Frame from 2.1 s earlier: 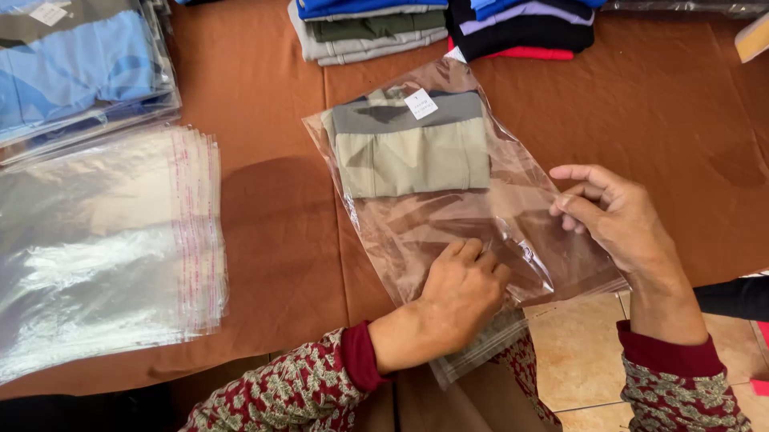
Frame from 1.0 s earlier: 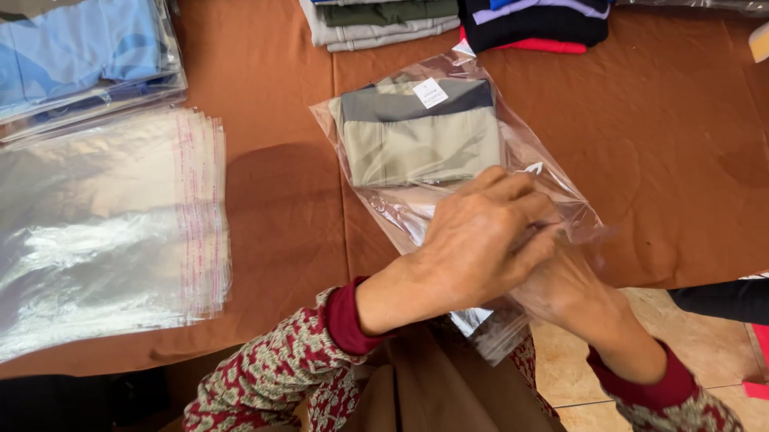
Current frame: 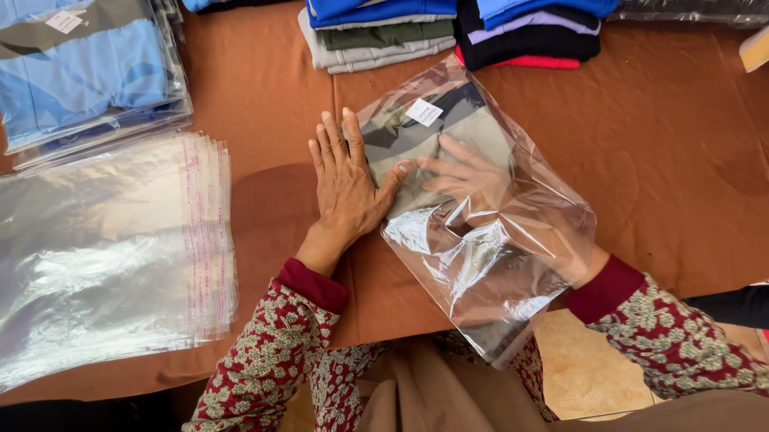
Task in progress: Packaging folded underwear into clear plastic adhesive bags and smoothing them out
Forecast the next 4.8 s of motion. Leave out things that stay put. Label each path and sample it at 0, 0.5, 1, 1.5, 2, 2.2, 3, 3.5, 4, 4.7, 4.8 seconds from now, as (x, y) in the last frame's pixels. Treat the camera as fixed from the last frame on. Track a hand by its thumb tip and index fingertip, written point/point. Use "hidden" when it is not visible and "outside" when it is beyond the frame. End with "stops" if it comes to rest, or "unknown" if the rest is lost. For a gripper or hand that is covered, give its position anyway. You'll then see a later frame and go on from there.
khaki underwear in clear plastic bag: (447, 182) (450, 179) (450, 180) (455, 180) (456, 208) (449, 197) (441, 194) (444, 199) (452, 196) (449, 209) (451, 207)
left hand: (412, 165)/(349, 109) (416, 176)/(351, 112) (425, 182)/(369, 116) (477, 243)/(459, 169) (467, 218)/(445, 162) (488, 231)/(463, 160) (491, 259)/(480, 187) (486, 257)/(484, 187) (354, 217)/(340, 208) (363, 241)/(356, 240) (373, 243)/(347, 254)
right hand: (456, 209)/(414, 174) (442, 205)/(420, 150) (578, 289)/(571, 264) (500, 208)/(496, 169) (519, 181)/(511, 163) (502, 85)/(497, 82) (481, 77)/(475, 74) (500, 70)/(494, 70) (562, 177)/(552, 185) (543, 211)/(538, 210) (545, 212)/(540, 213)

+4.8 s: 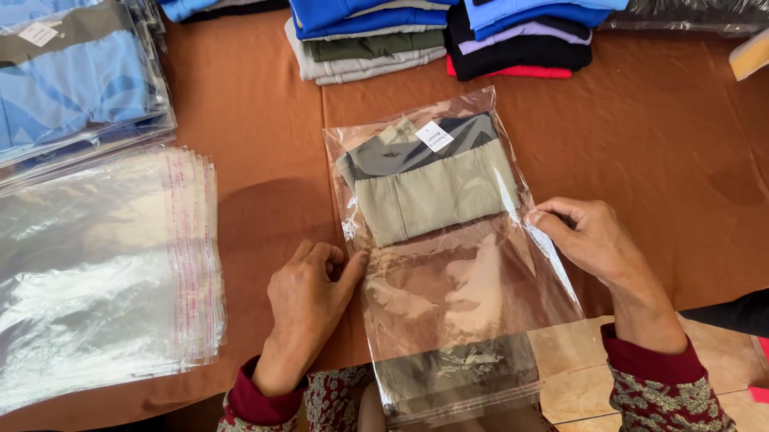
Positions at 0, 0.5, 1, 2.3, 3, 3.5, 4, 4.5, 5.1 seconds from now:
khaki underwear in clear plastic bag: (439, 218) (441, 219) (440, 219) (462, 235) (427, 176) (428, 189) stops
left hand: (361, 257)/(336, 269) (358, 259)/(353, 255) (363, 268)/(366, 255) (332, 246)/(323, 220) (354, 238)/(353, 230) (350, 251)/(346, 248) (377, 237)/(336, 190) (506, 278)/(486, 199) (505, 268)/(485, 189)
right hand: (533, 221)/(528, 222) (536, 222)/(527, 221) (534, 227)/(530, 237) (611, 212)/(622, 195) (521, 233)/(523, 221) (520, 240)/(520, 234) (535, 217)/(533, 220) (504, 124)/(501, 128) (507, 122)/(503, 102)

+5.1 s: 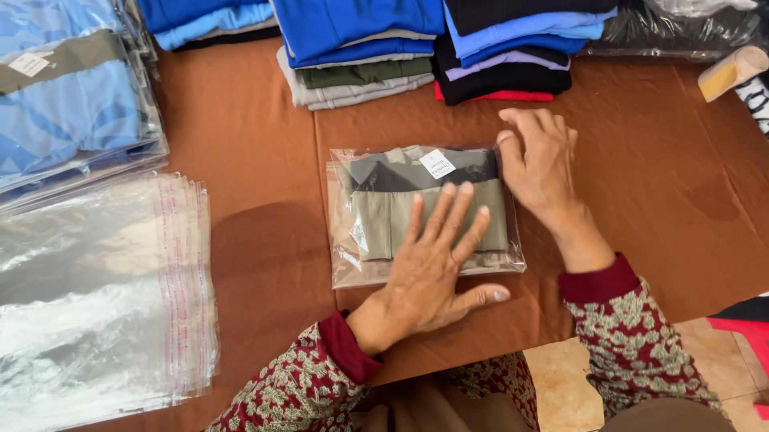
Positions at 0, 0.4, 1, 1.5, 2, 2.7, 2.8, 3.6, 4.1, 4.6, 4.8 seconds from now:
khaki underwear in clear plastic bag: (427, 214) (420, 212) (414, 209) (416, 212) (415, 222) (417, 216) (416, 215) (412, 214) (412, 215) stops
left hand: (506, 294)/(483, 210) (439, 231)/(396, 171) (436, 234)/(392, 174) (439, 237)/(396, 175) (439, 222)/(395, 167) (453, 231)/(413, 174) (453, 230)/(413, 173) (450, 229)/(410, 176) (449, 230)/(410, 176) (452, 235)/(415, 174) (430, 218)/(387, 164)
right hand: (503, 139)/(498, 120) (432, 198)/(428, 152) (424, 203)/(422, 156) (428, 205)/(427, 154) (444, 201)/(442, 153) (427, 221)/(429, 172) (427, 219)/(428, 170) (423, 220)/(424, 174) (425, 220)/(426, 174) (429, 223)/(432, 175) (425, 220)/(432, 168)

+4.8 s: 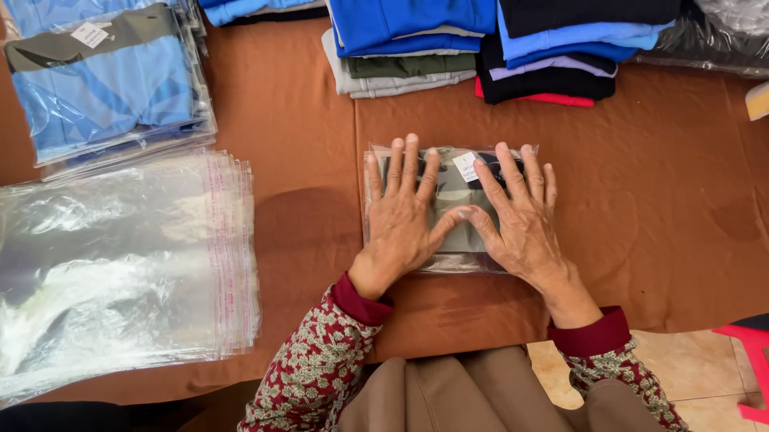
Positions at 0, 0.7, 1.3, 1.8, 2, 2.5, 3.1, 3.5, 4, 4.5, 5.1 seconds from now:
left hand: (472, 209)/(432, 152) (457, 203)/(416, 150) (460, 201)/(416, 152) (494, 228)/(458, 170) (494, 236)/(458, 170) (484, 230)/(446, 168) (485, 229)/(446, 168) (452, 211)/(411, 151) (475, 229)/(442, 164) (534, 315)/(523, 236) (514, 259)/(493, 190)
right hand: (465, 211)/(477, 161) (465, 207)/(477, 159) (468, 207)/(478, 162) (465, 209)/(474, 161) (465, 213)/(473, 166) (462, 212)/(472, 165) (462, 211)/(472, 164) (505, 199)/(524, 154) (553, 151)/(551, 140) (535, 139)/(536, 139) (538, 139)/(541, 136)

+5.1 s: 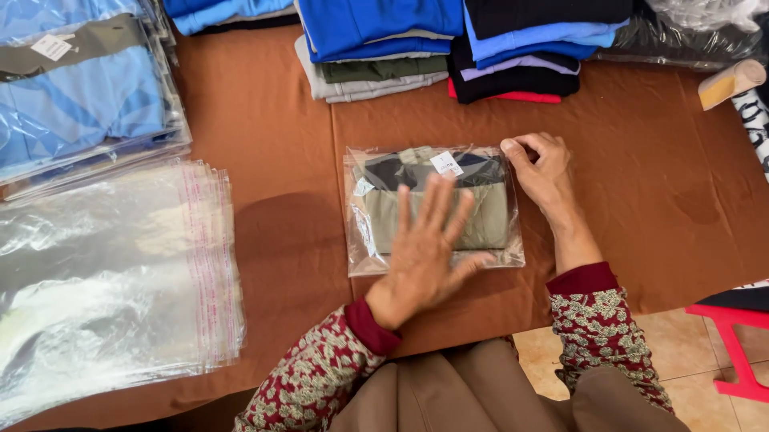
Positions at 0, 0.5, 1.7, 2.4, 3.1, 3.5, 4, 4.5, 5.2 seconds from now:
khaki underwear in clear plastic bag: (434, 210) (431, 208) (429, 211) (429, 214) (430, 215) (434, 221) (432, 222) (428, 227) (348, 225)
left hand: (492, 260)/(468, 194) (432, 229)/(396, 176) (434, 236)/(397, 181) (374, 258)/(347, 240) (375, 254)/(364, 245) (375, 257)/(352, 229) (364, 246)/(355, 237) (361, 252)/(361, 248) (271, 254)/(273, 242)
right hand: (507, 143)/(510, 140) (469, 160)/(474, 124) (456, 215)/(463, 167) (506, 230)/(512, 223) (505, 230)/(505, 226) (518, 229)/(511, 222) (514, 234)/(510, 223) (512, 246)/(505, 228) (438, 240)/(417, 209)

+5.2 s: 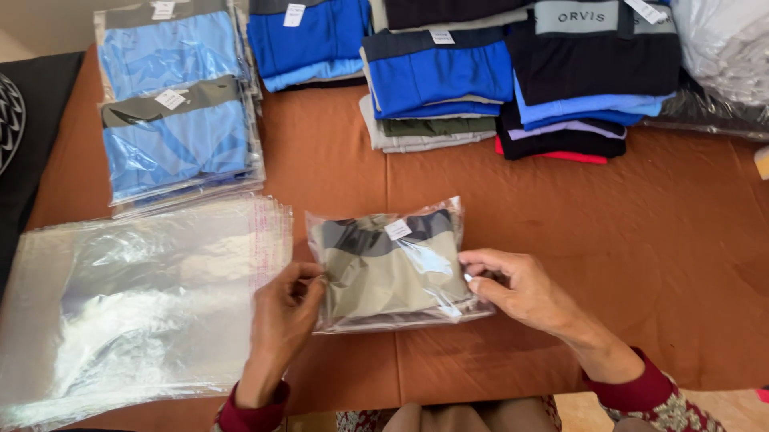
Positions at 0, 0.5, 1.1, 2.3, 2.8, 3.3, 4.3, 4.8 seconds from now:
khaki underwear in clear plastic bag: (394, 266) (207, 160) (167, 131) stops
empty clear plastic adhesive bag: hidden hidden hidden (151, 291) (154, 299) (377, 250) (462, 244) (460, 257)
left hand: (323, 287)/(326, 276) (132, 188)/(132, 188) (116, 129)/(94, 119) (224, 322)/(193, 310) (215, 320)/(211, 318) (432, 279)/(431, 267) (369, 250)/(349, 214) (374, 321)/(355, 285)
right hand: (477, 289)/(459, 257) (296, 164)/(269, 144) (267, 154)/(252, 129) (513, 201)/(507, 190) (512, 201)/(505, 191) (503, 212)/(478, 202) (572, 202)/(594, 162) (581, 395)/(597, 403)

